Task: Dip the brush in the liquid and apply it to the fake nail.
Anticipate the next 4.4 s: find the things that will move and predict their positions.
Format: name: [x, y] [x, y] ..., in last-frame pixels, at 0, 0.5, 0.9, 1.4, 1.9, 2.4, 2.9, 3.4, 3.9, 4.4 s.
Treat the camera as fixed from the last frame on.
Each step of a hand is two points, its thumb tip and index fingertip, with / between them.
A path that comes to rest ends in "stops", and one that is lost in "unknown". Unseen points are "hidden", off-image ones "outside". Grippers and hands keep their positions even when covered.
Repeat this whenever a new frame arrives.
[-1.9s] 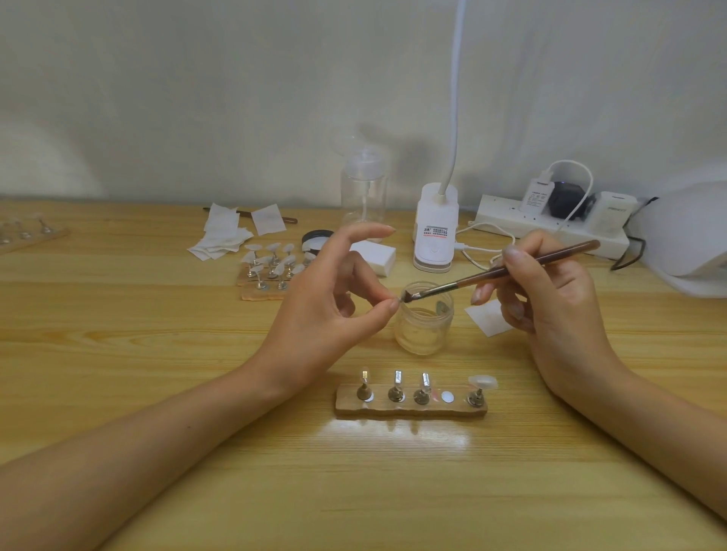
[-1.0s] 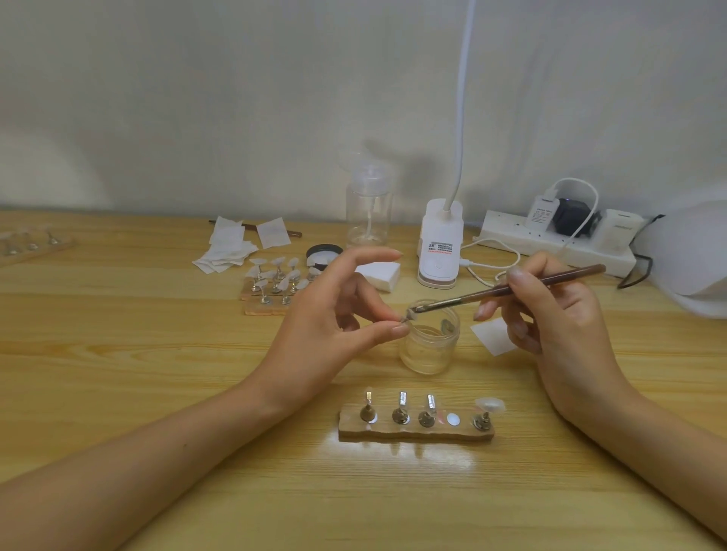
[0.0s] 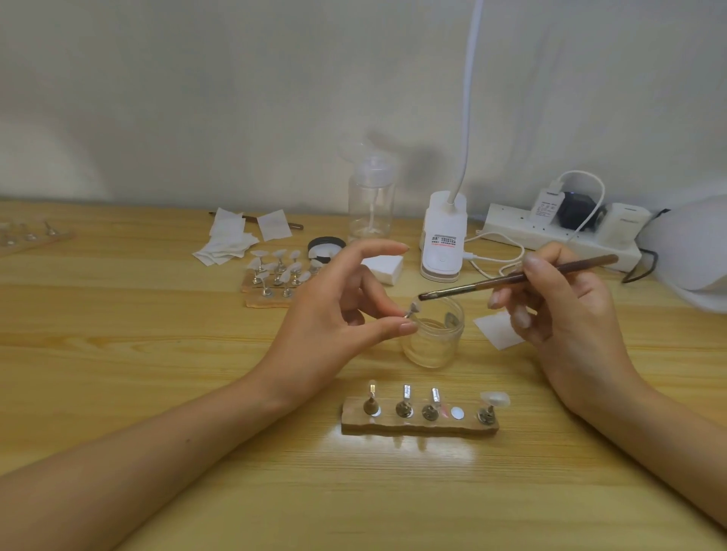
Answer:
left hand: [422, 320]/[407, 245] [420, 323]/[409, 246] [420, 322]/[409, 247] [419, 320]/[411, 249] [422, 317]/[415, 249] stops

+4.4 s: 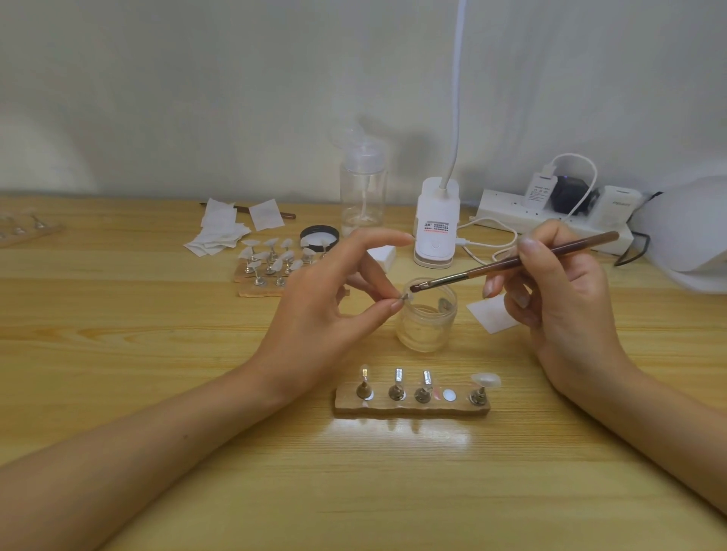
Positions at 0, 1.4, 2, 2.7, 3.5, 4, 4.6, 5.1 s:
left hand: [404, 298]/[409, 237] [404, 295]/[409, 239] [399, 287]/[398, 232] [403, 298]/[396, 234] [400, 296]/[392, 239] stops

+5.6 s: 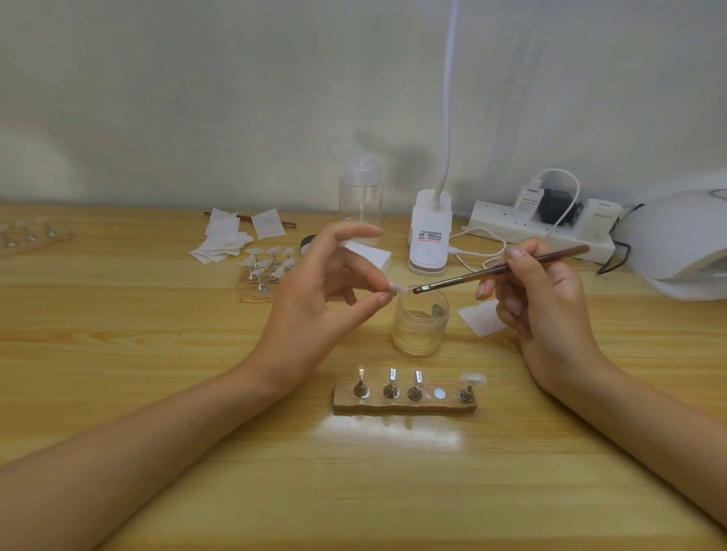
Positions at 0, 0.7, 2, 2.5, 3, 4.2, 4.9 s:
fake nail on metal stand: [395, 290] [447, 391] hidden hidden hidden [441, 386] [441, 386]
fake nail on metal stand: [469, 387] [469, 387] [469, 387] [475, 388] [515, 366] [386, 287] [392, 296]
left hand: [396, 290]/[380, 232] [444, 380]/[489, 276] [465, 399]/[492, 299] [469, 390]/[505, 298] [524, 349]/[554, 248] [391, 291]/[372, 223] [390, 298]/[383, 238]
right hand: [507, 247]/[511, 268] [507, 246]/[508, 266] [507, 247]/[505, 264] [506, 245]/[506, 265] [510, 243]/[511, 261] [500, 245]/[496, 272] [506, 243]/[508, 263]

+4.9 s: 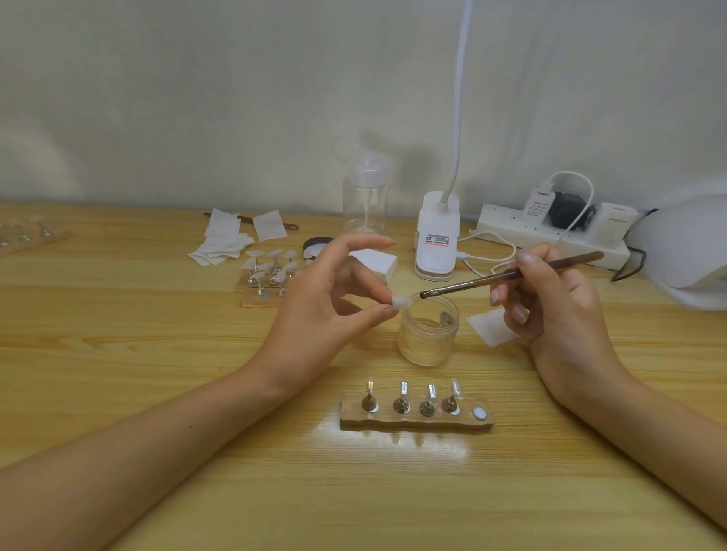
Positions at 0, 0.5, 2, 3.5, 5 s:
brown-handled nail brush: [511, 275] [497, 280] [494, 278] [500, 282] [501, 279]
left hand: [397, 305]/[391, 242] [402, 306]/[396, 244] [403, 305]/[402, 248] [406, 309]/[399, 252] [410, 312]/[401, 255]
right hand: [522, 249]/[524, 269] [504, 258]/[508, 276] [504, 256]/[509, 275] [501, 258]/[510, 275] [507, 255]/[511, 278]

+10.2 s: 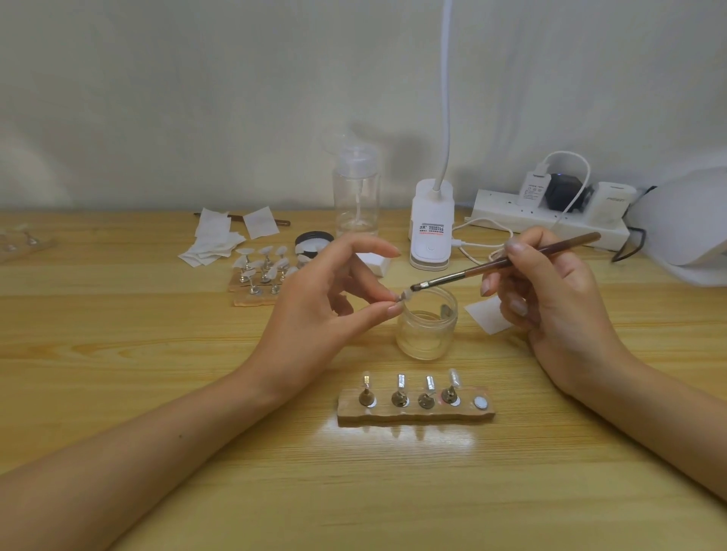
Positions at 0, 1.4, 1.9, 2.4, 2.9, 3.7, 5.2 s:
left hand: [403, 302]/[397, 252] [405, 302]/[399, 253] [402, 300]/[399, 249] [399, 296]/[400, 238] stops

